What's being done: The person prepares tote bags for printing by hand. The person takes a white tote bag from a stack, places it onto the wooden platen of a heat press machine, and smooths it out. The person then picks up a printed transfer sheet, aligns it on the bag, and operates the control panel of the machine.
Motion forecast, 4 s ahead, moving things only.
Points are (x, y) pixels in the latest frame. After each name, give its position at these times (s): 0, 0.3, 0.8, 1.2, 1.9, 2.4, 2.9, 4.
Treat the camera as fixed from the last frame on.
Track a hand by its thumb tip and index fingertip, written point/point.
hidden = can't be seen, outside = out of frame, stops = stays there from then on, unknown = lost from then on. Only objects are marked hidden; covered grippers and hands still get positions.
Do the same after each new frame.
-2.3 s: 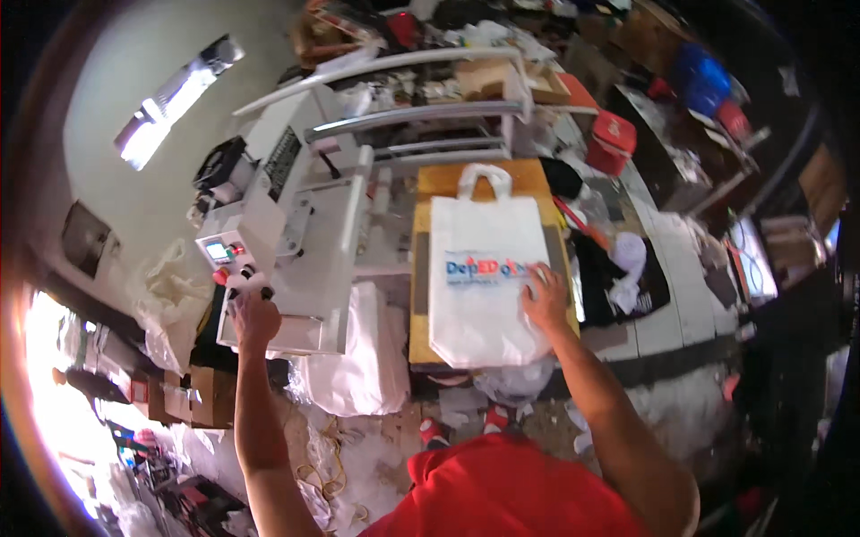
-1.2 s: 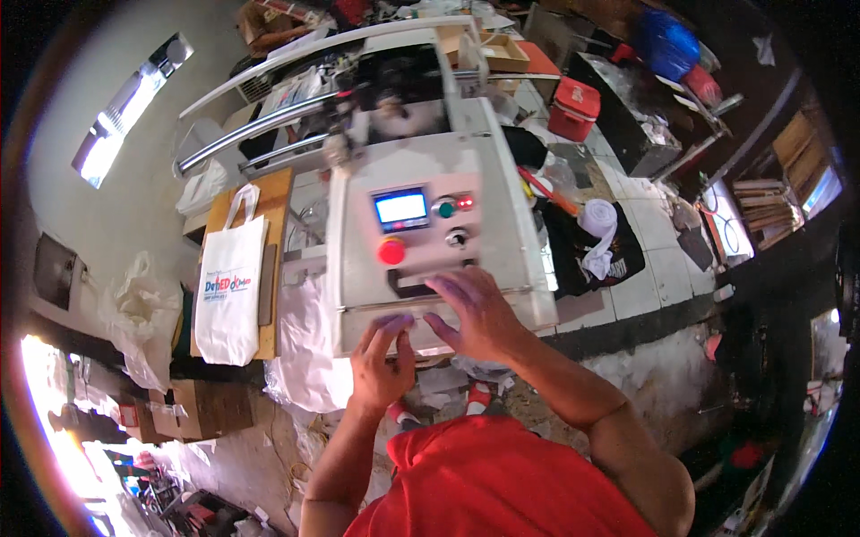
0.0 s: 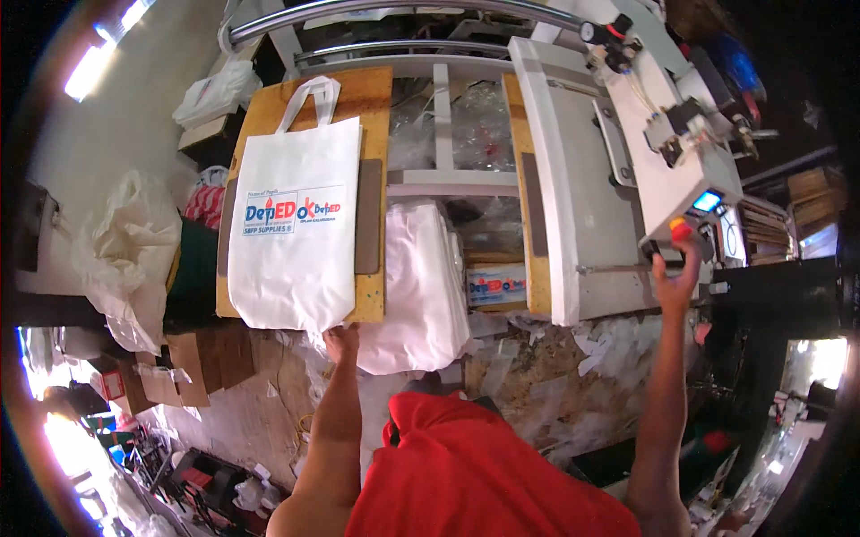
white sliding heat press head: (652, 181) (633, 175) stops
white tote bag: (414, 289) (406, 292) (417, 390) (331, 428) (304, 220) (302, 221) (295, 218) (295, 218)
left hand: (355, 322)/(336, 321) (352, 320)/(334, 315) (363, 408)/(348, 376) (194, 381)/(175, 342) (251, 239)/(250, 219) (250, 239)/(249, 220) (227, 339)/(224, 333) (311, 427)/(311, 425)
right hand: (654, 251)/(677, 243) (606, 333)/(624, 323) (519, 385)/(500, 375) (453, 400)/(458, 345) (359, 233)/(359, 217) (363, 234)/(363, 215) (497, 321)/(501, 318) (495, 280)/(494, 270)

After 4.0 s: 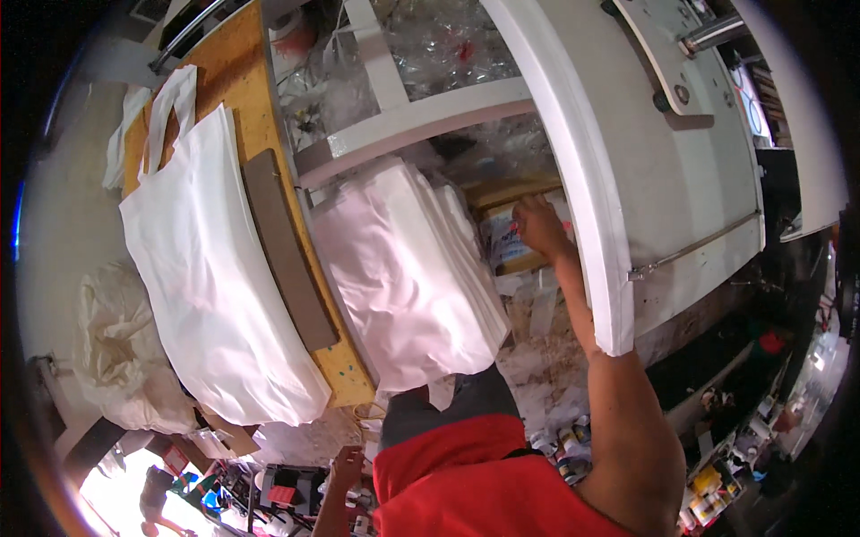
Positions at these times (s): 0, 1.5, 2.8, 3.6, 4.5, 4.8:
printed DepED transfer sheet: (524, 234) (524, 234) (513, 233) (520, 226) (209, 309) (195, 293)
left hand: (359, 451)/(359, 446) (370, 454)/(370, 448) (381, 448)/(380, 443) (371, 441)/(368, 434) (188, 317)/(174, 301) (181, 284)/(166, 271)
right hand: (520, 222)/(516, 209) (511, 248)/(497, 208) (522, 214)/(521, 207) (540, 235)/(545, 230) (268, 317)/(274, 273) (249, 279)/(234, 259)

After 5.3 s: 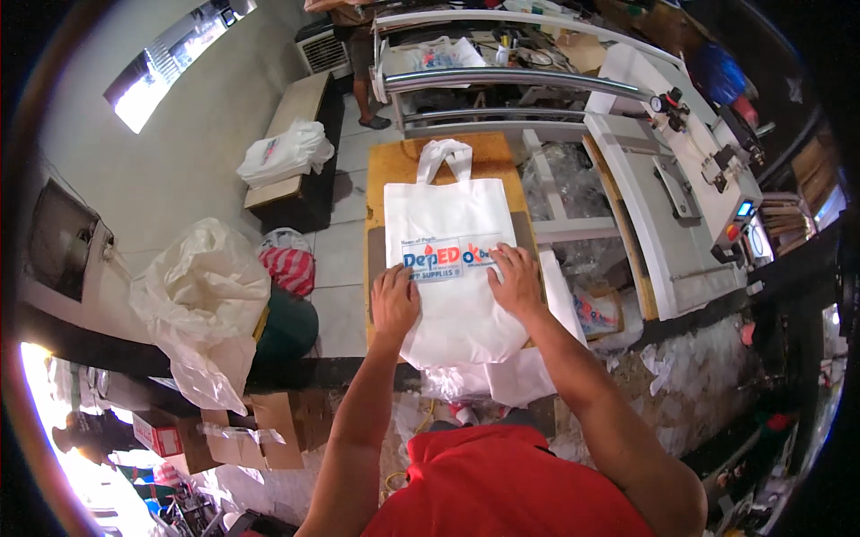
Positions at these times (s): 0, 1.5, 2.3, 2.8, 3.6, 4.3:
white sliding heat press head: (692, 197) (698, 195) (641, 191) (520, 194) (458, 207) (451, 210)
white tote bag: hidden hidden hidden hidden (558, 342) (516, 335)
left hand: (411, 280)/(408, 265) (391, 276)/(388, 259) (389, 275)/(381, 259) (362, 274)/(362, 263) (438, 498)/(440, 499) (505, 274)/(485, 279)
right hand: (490, 270)/(492, 250) (710, 241)/(724, 235) (661, 256)/(673, 256) (520, 294)/(531, 282) (623, 279)/(620, 273) (554, 327)/(566, 322)

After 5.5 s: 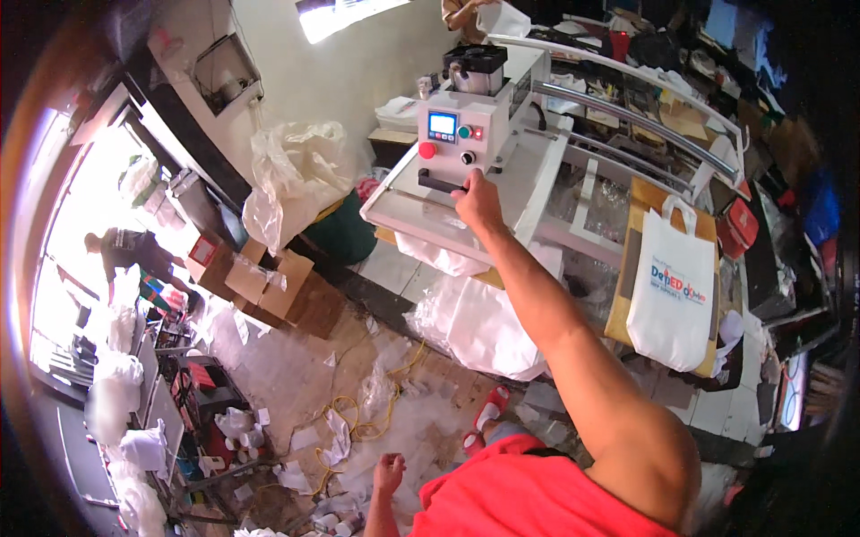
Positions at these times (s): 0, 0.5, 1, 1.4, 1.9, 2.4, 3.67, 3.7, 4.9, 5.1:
white tote bag: (490, 320) (490, 320) (507, 323) (525, 374) (796, 273) (678, 290) (674, 292) stops
left hand: (400, 455)/(400, 455) (412, 491)/(411, 493) (390, 487)/(388, 487) (445, 399)/(459, 397) (650, 178)/(656, 132) (624, 295)/(627, 276) (620, 303)/(611, 294) (620, 304)/(611, 295) (576, 315)/(573, 307) (572, 330)/(569, 321)
right hand: (455, 187)/(469, 180) (536, 294)/(561, 297) (544, 337)/(553, 337) (560, 377)/(564, 353) (797, 286)/(812, 261) (689, 330)/(694, 318) (690, 336)/(697, 336) (691, 336)/(698, 336) (718, 370)/(718, 366) (710, 370)/(711, 364)

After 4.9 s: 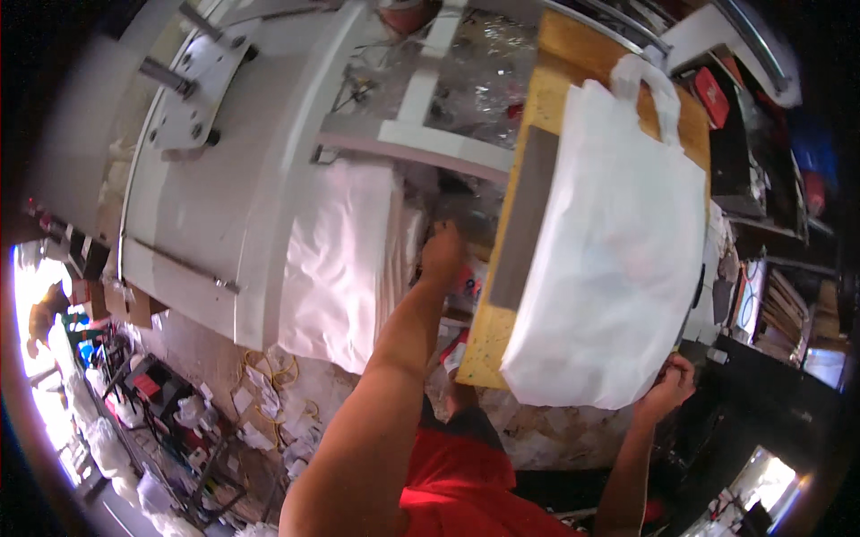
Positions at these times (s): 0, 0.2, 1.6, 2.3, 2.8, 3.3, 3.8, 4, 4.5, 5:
white sliding heat press head: (161, 128) (161, 128) (161, 128) (161, 128) (161, 128) (161, 128) (161, 128) (161, 128) (153, 97) (154, 102)
printed DepED transfer sheet: (466, 279) hidden (755, 368) (678, 302) (674, 299) (674, 302) (685, 323) stops
left hand: (452, 238)/(447, 225) (446, 266)/(441, 250) (659, 203)/(655, 178) (553, 254)/(555, 230) (547, 251)/(552, 226) (543, 250)/(549, 221) (498, 260)/(505, 238) (252, 291)/(240, 281) (124, 237)/(108, 222) (126, 235)/(115, 226)
right hand: (670, 361)/(671, 356) (659, 357)/(662, 349) (708, 310)/(714, 304) (635, 275)/(653, 254) (633, 274)/(650, 254) (635, 276)/(652, 256) (632, 273)/(652, 252) (646, 280)/(668, 261) (640, 276)/(666, 255) (640, 276)/(668, 255)

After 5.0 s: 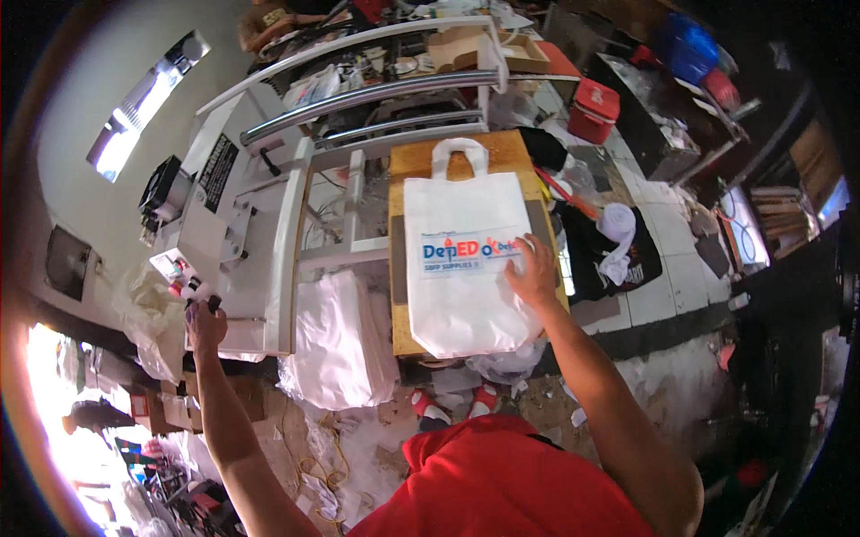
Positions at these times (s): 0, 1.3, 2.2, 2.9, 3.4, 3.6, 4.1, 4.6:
white sliding heat press head: (222, 247) (447, 199) (485, 207) (474, 208) stops
white tote bag: hidden hidden (380, 351) (356, 432) (213, 182) (298, 278) (296, 286) (278, 292)
left hand: (217, 308)/(208, 305) (430, 323)/(437, 304) (315, 367)/(305, 366) (265, 411)/(261, 386) (146, 282)/(135, 268) (233, 295)/(234, 281) (229, 304)/(227, 288) (202, 353)/(199, 346)
right hand: (510, 261)/(518, 237) (482, 292)/(484, 270) (510, 284)/(527, 291) (339, 434)/(367, 396) (205, 267)/(196, 247) (285, 291)/(290, 281) (282, 302)/(283, 288) (396, 352)/(400, 345)

